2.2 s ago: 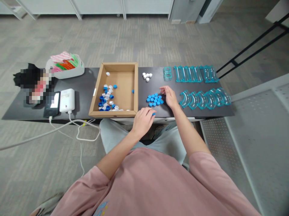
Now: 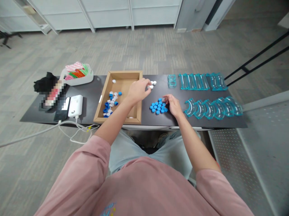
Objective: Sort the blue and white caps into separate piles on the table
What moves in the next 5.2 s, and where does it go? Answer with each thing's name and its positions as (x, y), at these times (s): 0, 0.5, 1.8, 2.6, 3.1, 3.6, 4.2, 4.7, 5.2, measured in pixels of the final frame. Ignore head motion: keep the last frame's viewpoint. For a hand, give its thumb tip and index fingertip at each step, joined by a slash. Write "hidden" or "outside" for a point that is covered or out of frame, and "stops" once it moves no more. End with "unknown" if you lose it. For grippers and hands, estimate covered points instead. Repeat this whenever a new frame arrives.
white cap: (149, 87) hidden (156, 85) (156, 85) (156, 85) (156, 85) (156, 85) hidden hidden
white cap: hidden hidden (128, 85) (159, 84) (155, 87) (155, 87) (155, 87) hidden hidden
white cap: hidden hidden hidden hidden hidden (114, 103) (115, 104) (139, 88) (153, 87)
left hand: (148, 88)/(150, 86) (156, 86)/(158, 85) (128, 86)/(129, 85) (158, 85)/(160, 84) (106, 76)/(106, 76) (102, 99)/(106, 97) stops
right hand: (169, 95)/(162, 99) (169, 95)/(161, 100) (167, 95)/(161, 100) (167, 95)/(159, 99) (160, 101)/(156, 101) (162, 93)/(160, 94) (115, 102)/(114, 103) (138, 89)/(138, 89) (152, 91)/(158, 80)

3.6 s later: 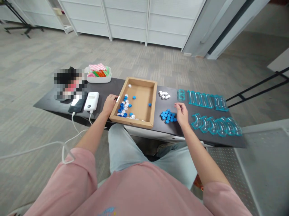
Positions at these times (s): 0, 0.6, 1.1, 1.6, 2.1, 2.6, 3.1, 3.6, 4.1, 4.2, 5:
white cap: (126, 105) (127, 106) (153, 96) (163, 97) (162, 96) (162, 95) (162, 95) (162, 95) hidden hidden hidden
white cap: hidden hidden (127, 101) (127, 101) (127, 101) (127, 101) (133, 101) (172, 98) (166, 96) stops
right hand: (175, 104)/(171, 105) (128, 105)/(127, 105) (152, 97)/(151, 96) (161, 101)/(168, 92) (158, 94)/(159, 91) (133, 99)/(132, 98) (134, 104)/(132, 101) (170, 99)/(172, 97) (165, 99)/(168, 97) (164, 98)/(168, 96) (127, 108)/(127, 106)

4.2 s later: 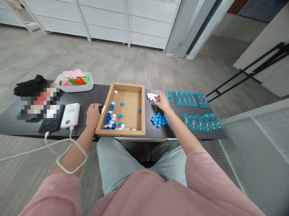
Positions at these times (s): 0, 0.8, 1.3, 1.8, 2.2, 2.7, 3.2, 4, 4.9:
white cap: (114, 116) (116, 115) (158, 98) (156, 98) (156, 98) (156, 98) (156, 98) hidden hidden
white cap: hidden hidden (115, 120) (115, 120) (115, 120) (117, 116) (161, 99) hidden hidden
blue cap: (120, 116) (120, 116) (120, 116) (120, 116) (120, 116) (120, 116) (120, 116) (120, 116) (161, 106)
right hand: (153, 101)/(156, 99) (116, 117)/(115, 115) (155, 101)/(157, 98) (158, 102)/(158, 97) (135, 106)/(133, 104) (117, 118)/(116, 117) (160, 100)/(160, 99) (147, 101)/(147, 98) (159, 109)/(161, 107)

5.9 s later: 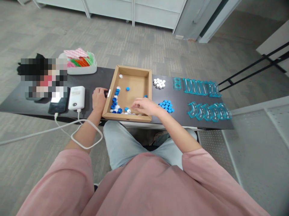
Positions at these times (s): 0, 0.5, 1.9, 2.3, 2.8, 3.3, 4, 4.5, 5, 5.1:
white cap: (129, 111) (133, 104) (166, 84) hidden hidden hidden hidden hidden hidden hidden
white cap: hidden (131, 108) (141, 109) (141, 109) (138, 107) (166, 90) hidden hidden hidden hidden
white cap: hidden (137, 114) (137, 114) (137, 114) (137, 114) (137, 114) (137, 114) (136, 109) (167, 87) (168, 88)
right hand: (136, 108)/(132, 109) (133, 108)/(130, 107) (167, 87)/(166, 84) (159, 89)/(157, 86) (141, 107)/(139, 108) (166, 92)/(165, 90) (148, 98)/(146, 96) (137, 110)/(133, 111) (165, 88)/(166, 88) (167, 89)/(168, 88)

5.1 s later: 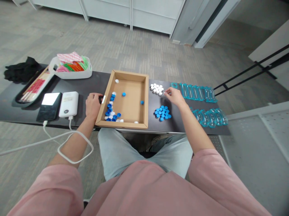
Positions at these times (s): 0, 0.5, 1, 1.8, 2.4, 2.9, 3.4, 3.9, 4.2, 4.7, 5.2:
white cap: (136, 122) (136, 122) (136, 121) (160, 93) (164, 91) (163, 90) (163, 90) hidden hidden hidden hidden
white cap: (121, 121) (121, 121) (121, 121) (121, 121) (121, 121) (122, 120) (134, 105) (130, 113) stops
white cap: hidden hidden (119, 121) (119, 121) (119, 121) (124, 112) (129, 103) (153, 92) (165, 86) (165, 87) (163, 88)
right hand: (164, 94)/(165, 93) (158, 95)/(157, 94) (140, 121)/(134, 122) (160, 97)/(161, 93) (167, 91)/(164, 86) (125, 119)/(119, 120) (134, 107)/(130, 107) (154, 95)/(152, 91) (167, 87)/(164, 85) (155, 89)/(152, 86) (129, 115)/(128, 115)

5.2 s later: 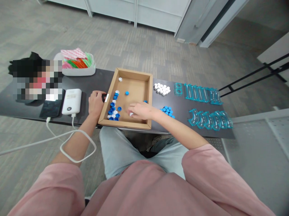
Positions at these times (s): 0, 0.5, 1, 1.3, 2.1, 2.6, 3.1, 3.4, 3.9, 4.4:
white cap: (131, 114) (157, 91) (154, 90) hidden hidden hidden hidden hidden hidden hidden
blue cap: (146, 102) (146, 102) (146, 102) (144, 100) (160, 103) hidden hidden hidden hidden hidden
blue cap: (127, 93) (127, 93) (127, 93) (127, 93) (127, 93) (127, 93) (124, 99) (166, 98) (174, 112) (174, 112)
right hand: (132, 115)/(130, 115) (157, 93)/(155, 92) (156, 88)/(151, 85) (143, 101)/(143, 99) (160, 105)/(161, 102) (144, 96)/(142, 95) (126, 101)/(123, 99) (165, 101)/(164, 98) (178, 111)/(175, 104) (125, 110)/(119, 107)

